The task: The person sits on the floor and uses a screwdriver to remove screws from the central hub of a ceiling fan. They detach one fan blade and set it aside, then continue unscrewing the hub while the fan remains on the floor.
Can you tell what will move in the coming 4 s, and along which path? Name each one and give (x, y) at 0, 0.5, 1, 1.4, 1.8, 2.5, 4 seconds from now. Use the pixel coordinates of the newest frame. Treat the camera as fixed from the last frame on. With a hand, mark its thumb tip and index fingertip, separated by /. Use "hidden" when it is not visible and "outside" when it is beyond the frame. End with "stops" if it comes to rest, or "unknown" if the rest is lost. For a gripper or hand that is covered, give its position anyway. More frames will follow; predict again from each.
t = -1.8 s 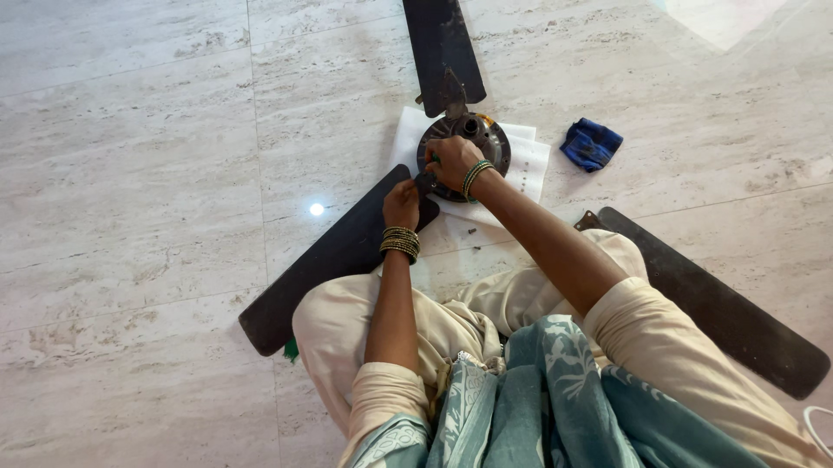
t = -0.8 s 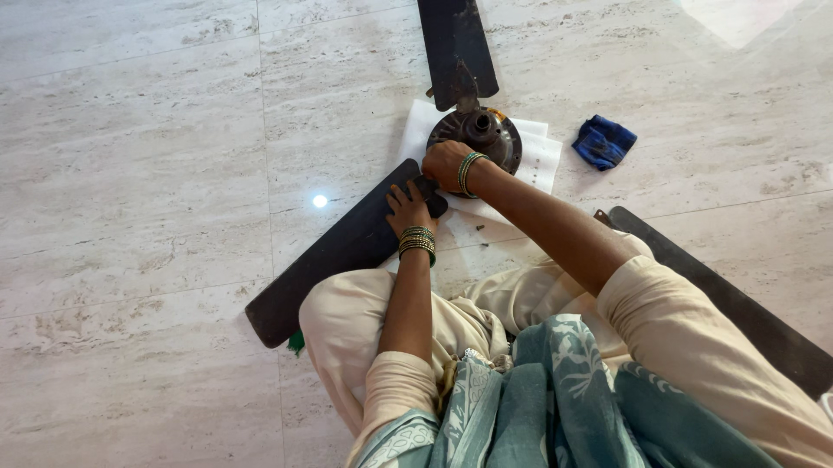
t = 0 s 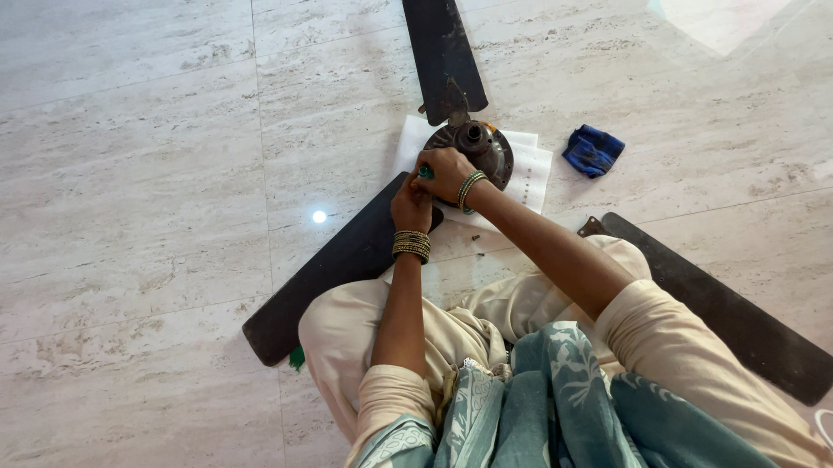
right hand: (418, 181)/(420, 169) (420, 181)/(416, 169) (423, 178)/(416, 170) (425, 181)/(420, 172) (424, 179)/(416, 169) (460, 201)/(460, 190) (420, 171)/(421, 163)

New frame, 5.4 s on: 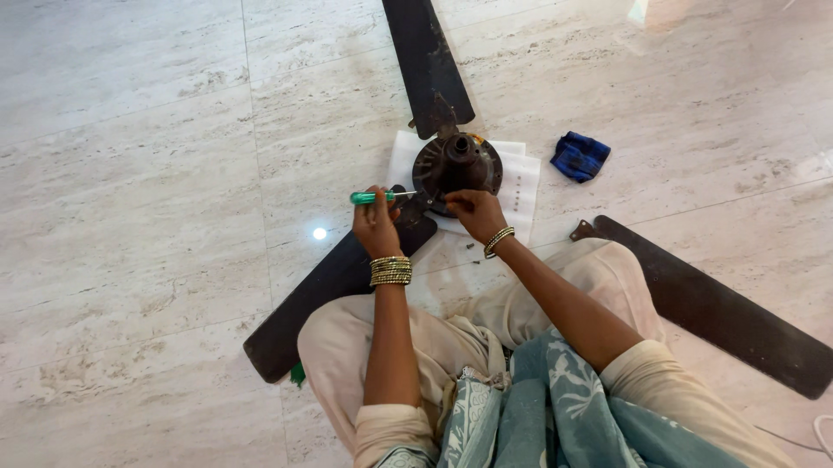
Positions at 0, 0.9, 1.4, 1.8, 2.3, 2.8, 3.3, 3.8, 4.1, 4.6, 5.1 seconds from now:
green-handled screwdriver: (380, 196) (379, 225) (376, 226) (377, 225) (377, 227) (377, 226) (380, 225) (386, 228) (410, 233) (457, 182) (410, 163)
dark fan blade: (335, 279) (335, 279) (335, 279) (335, 279) (335, 279) (335, 279) (335, 279) (335, 279) (335, 279) (333, 294) (327, 298)
left hand: (378, 191)/(377, 188) (370, 218)/(375, 218) (369, 217)/(373, 221) (369, 217)/(375, 220) (366, 218)/(374, 220) (368, 217)/(375, 220) (368, 218)/(376, 222) (377, 218)/(383, 223) (413, 222)/(413, 232) (436, 239)/(386, 202) (434, 260)/(391, 203)
right hand: (450, 206)/(447, 196) (428, 212)/(422, 211) (417, 214)/(419, 206) (424, 218)/(417, 215) (421, 218)/(419, 212) (423, 220)/(418, 215) (422, 220)/(423, 208) (453, 245)/(452, 239) (454, 243)/(455, 234) (452, 215)/(474, 163) (416, 189)/(419, 162)

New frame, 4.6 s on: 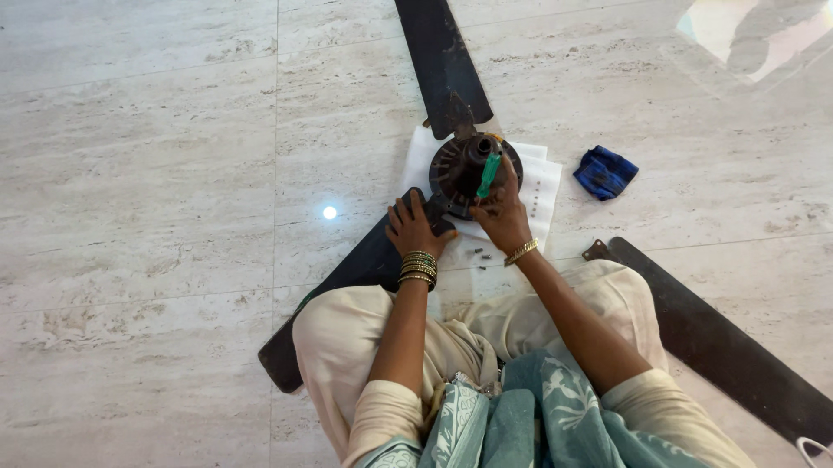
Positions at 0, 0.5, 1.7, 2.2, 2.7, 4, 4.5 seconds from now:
green-handled screwdriver: (487, 179) (442, 155) (441, 161) (443, 165) (441, 168) stops
dark fan blade: (358, 274) (346, 277) (337, 277) (338, 278) (342, 277) stops
left hand: (457, 234)/(411, 191) (452, 255)/(416, 193) stops
right hand: (477, 212)/(507, 162) (445, 182)/(451, 155) (440, 173)/(434, 141) (443, 176)/(437, 147) (438, 179)/(435, 153) (440, 182)/(435, 148) (429, 173)/(441, 154)

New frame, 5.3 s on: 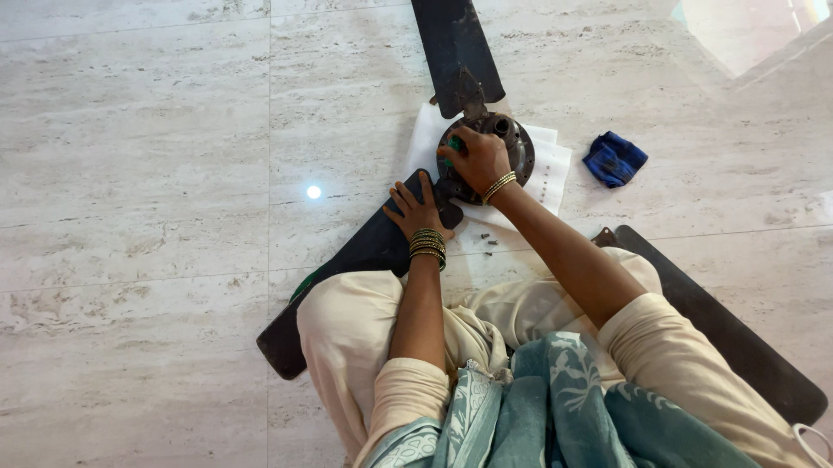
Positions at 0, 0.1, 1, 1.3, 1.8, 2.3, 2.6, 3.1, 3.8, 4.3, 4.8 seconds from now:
green-handled screwdriver: (453, 148) (448, 151) (439, 150) (442, 155) (442, 152) (446, 151) (448, 151) (450, 151) (447, 143) (410, 196) (411, 204)
left hand: (454, 234)/(420, 170) (454, 233)/(420, 170) (453, 233)/(419, 169) (453, 233)/(420, 168) (455, 234)/(421, 169) (456, 235)/(421, 170) (455, 235)/(420, 170) (456, 233)/(420, 170) (466, 221)/(417, 172) (414, 190)/(410, 179) (413, 197)/(409, 188)
right hand: (438, 150)/(453, 139) (433, 158)/(446, 144) (439, 156)/(434, 134) (435, 149)/(436, 136) (439, 142)/(430, 133) (441, 146)/(439, 132) (441, 145)/(443, 132) (446, 143)/(445, 133) (452, 134)/(441, 118) (440, 155)/(441, 146) (447, 180)/(442, 180)

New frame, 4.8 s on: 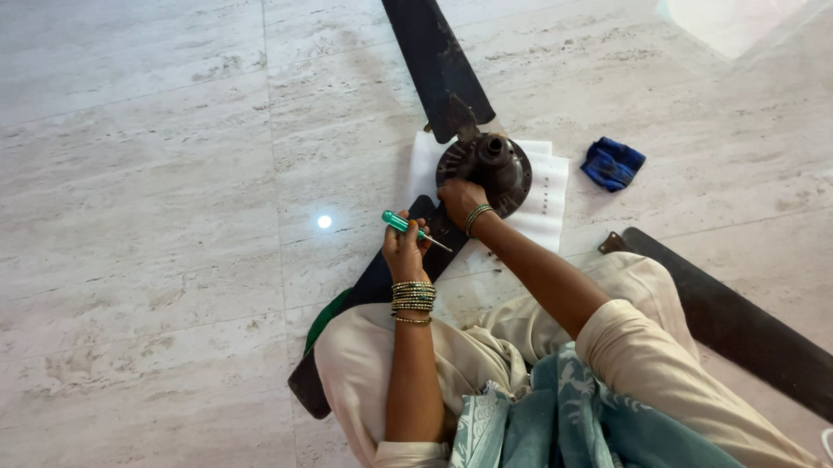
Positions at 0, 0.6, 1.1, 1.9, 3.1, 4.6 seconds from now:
green-handled screwdriver: (413, 229) (411, 228) (410, 228) (409, 228) (423, 240) (470, 264)
dark fan blade: (374, 289) (374, 289) (374, 289) (374, 289) (374, 289) (398, 282)
left hand: (414, 222)/(409, 213) (413, 221)/(407, 211) (413, 222)/(406, 213) (413, 221)/(405, 212) (429, 234)/(423, 229) (403, 235)/(382, 222)
right hand: (447, 199)/(442, 199) (448, 200)/(446, 201) (443, 205)/(446, 203) (445, 206)/(437, 207) (499, 255)/(500, 249) (457, 276)/(458, 273)

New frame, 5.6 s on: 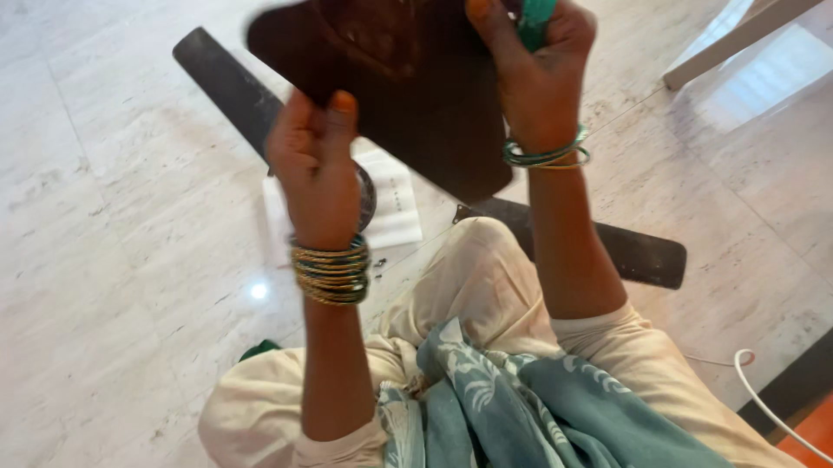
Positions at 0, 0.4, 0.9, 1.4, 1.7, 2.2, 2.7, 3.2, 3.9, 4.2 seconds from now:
green-handled screwdriver: (535, 21) (578, 133) (546, 175) (530, 187) (530, 162) (404, 193) (403, 228) (407, 251) stops
dark fan blade: (404, 85) (591, 220) (584, 244) (596, 247) (582, 254) stops
ceiling fan hub with blade: (357, 198) (357, 198) (357, 198) (357, 198) (357, 198) (316, 195) (323, 200) (329, 193) (326, 184) (320, 192)
white foam sheet: (387, 205) (387, 205) (387, 205) (387, 205) (387, 205) (387, 205) (361, 214) (361, 219) (359, 206) (349, 223)
blue checked cloth: (432, 141) (432, 141) (432, 141) (432, 141) (432, 141) (432, 141) (432, 141) (432, 141) (410, 154) (363, 172)
left hand: (347, 104)/(348, 93) (516, 198)/(515, 202) (539, 200)/(490, 215) (550, 208)/(510, 206) (443, 219)/(443, 214) (339, 224)/(342, 230) (336, 226)/(337, 231) (312, 230)/(300, 230) (357, 245)/(325, 223) (360, 253)/(320, 230)
right hand: (481, 5)/(478, 15) (558, 147)/(564, 137) (537, 178)/(543, 174) (523, 187)/(534, 181) (521, 163)/(530, 154) (393, 202)/(397, 190) (398, 231)/(398, 223) (403, 187)/(409, 176) (411, 158)/(413, 154) (365, 181)/(365, 173)

